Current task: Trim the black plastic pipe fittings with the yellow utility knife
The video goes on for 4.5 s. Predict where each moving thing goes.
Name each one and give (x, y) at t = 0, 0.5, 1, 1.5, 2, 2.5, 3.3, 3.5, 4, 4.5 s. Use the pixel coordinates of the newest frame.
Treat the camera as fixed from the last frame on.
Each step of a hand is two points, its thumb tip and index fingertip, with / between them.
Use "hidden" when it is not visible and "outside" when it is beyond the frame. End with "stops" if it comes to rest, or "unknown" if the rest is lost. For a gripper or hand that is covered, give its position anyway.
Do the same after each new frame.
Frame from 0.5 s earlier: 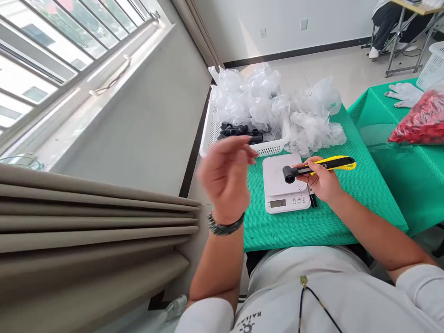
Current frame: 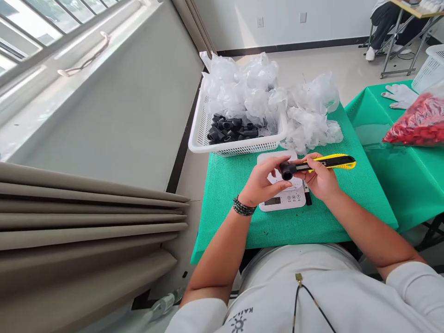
yellow and black utility knife: (325, 163) (325, 169) (322, 178) (323, 166) (323, 167) (321, 167) (324, 169) stops
black plastic pipe fitting: (287, 170) (284, 173) (281, 171) (285, 171) (288, 181) (287, 182) (284, 180) (284, 178) (284, 176) (282, 175)
left hand: (295, 187)/(293, 157) (291, 175)/(290, 165) (282, 165)/(289, 158) (287, 170)/(290, 159) (290, 180)/(296, 175) (291, 177)/(296, 176) (295, 180)/(292, 174) (295, 179)/(292, 174) (294, 180)/(288, 173) (294, 180)/(288, 172)
right hand: (308, 158)/(305, 161) (304, 164)/(301, 164) (298, 172)/(297, 170) (306, 159)/(303, 163) (306, 164)/(303, 167) stops

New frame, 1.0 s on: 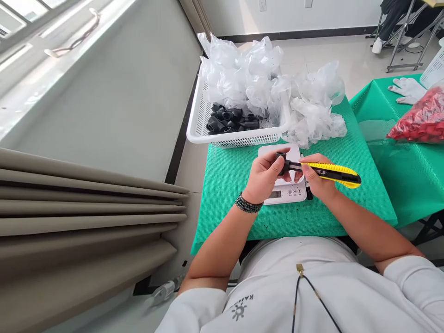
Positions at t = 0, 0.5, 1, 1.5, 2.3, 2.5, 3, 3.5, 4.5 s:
yellow and black utility knife: (325, 172) (326, 160) (326, 161) (324, 161) (327, 163) (327, 162) (327, 162) (327, 163) (330, 159)
black plastic pipe fitting: (282, 164) (287, 164) (289, 174) (288, 175) (286, 172) (286, 171) (285, 169) (284, 168) (290, 163)
left hand: (284, 157)/(291, 150) (289, 163)/(292, 151) (292, 173)/(298, 168) (292, 170)/(298, 169) (297, 173)/(294, 167) (297, 172)/(294, 167) (296, 173)/(290, 166) (296, 173)/(290, 165) (295, 171)/(300, 150)
right hand: (300, 165)/(299, 163) (309, 152)/(305, 156) (309, 157)/(305, 160) (310, 155)/(305, 159) (312, 156)/(307, 159) (312, 157)/(306, 159) (312, 155)/(306, 159) (311, 158)/(306, 160) (311, 153)/(308, 156)

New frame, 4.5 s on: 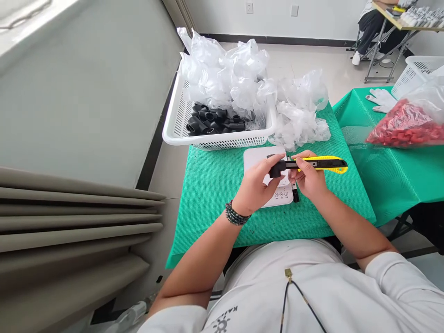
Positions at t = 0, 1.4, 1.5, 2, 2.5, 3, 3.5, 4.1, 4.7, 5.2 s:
black plastic pipe fitting: (276, 167) (273, 167) (273, 168) (268, 169) (254, 157) (269, 163) (274, 170) (264, 166) (272, 169) (271, 170)
left hand: (281, 176)/(286, 154) (266, 167)/(280, 161) (269, 170)/(283, 166) (275, 163)/(274, 164) (258, 153)/(253, 153) (280, 170)/(271, 155) (279, 171)/(282, 166) (274, 165)/(274, 155) (277, 173)/(281, 160) (276, 172)/(282, 163)
right hand: (297, 157)/(294, 160) (296, 156)/(294, 160) (295, 157)/(292, 161) (288, 167)/(287, 166) (300, 151)/(299, 155) (302, 152)/(300, 155) (299, 154)/(296, 160) (289, 161)/(288, 164) stops

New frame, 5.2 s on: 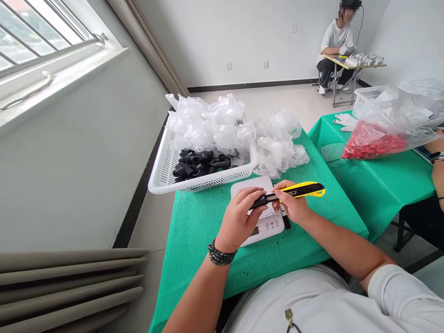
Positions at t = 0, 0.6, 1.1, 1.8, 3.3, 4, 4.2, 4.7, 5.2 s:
yellow and black utility knife: (293, 192) (295, 192) (292, 188) (292, 187) (290, 189) (289, 193) (299, 179) (293, 186) (293, 190)
black plastic pipe fitting: (258, 202) (260, 209) (263, 203) (257, 198) (261, 201) (258, 223) (257, 211) (260, 197) (258, 201)
left hand: (263, 203)/(267, 193) (262, 204)/(266, 198) (268, 206)/(267, 195) (267, 203)/(255, 184) (268, 203)/(265, 194) (264, 208)/(266, 228) (258, 200)/(266, 217) (268, 199)/(264, 189) (259, 193)/(266, 194)
right hand: (275, 191)/(273, 192) (275, 192)/(275, 196) (275, 187)/(277, 191) (274, 185)/(274, 189) (272, 189)/(273, 192) (271, 195)/(273, 200) (282, 179)/(284, 179) (276, 183)/(281, 185) (271, 190)/(276, 191)

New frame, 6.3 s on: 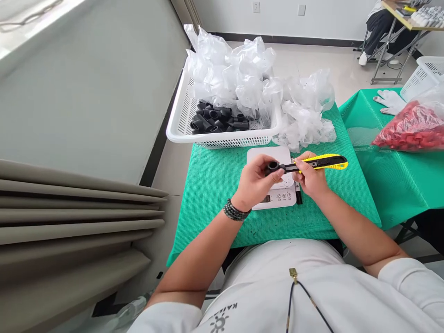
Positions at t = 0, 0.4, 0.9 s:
yellow and black utility knife: (315, 164) (329, 157) (322, 156)
black plastic pipe fitting: (275, 169) (268, 165) (249, 154)
left hand: (287, 171)/(276, 167) (276, 160)/(273, 163) (260, 154)/(250, 149)
right hand: (294, 159)/(298, 164) (318, 145)/(318, 153) (298, 150)/(309, 150)

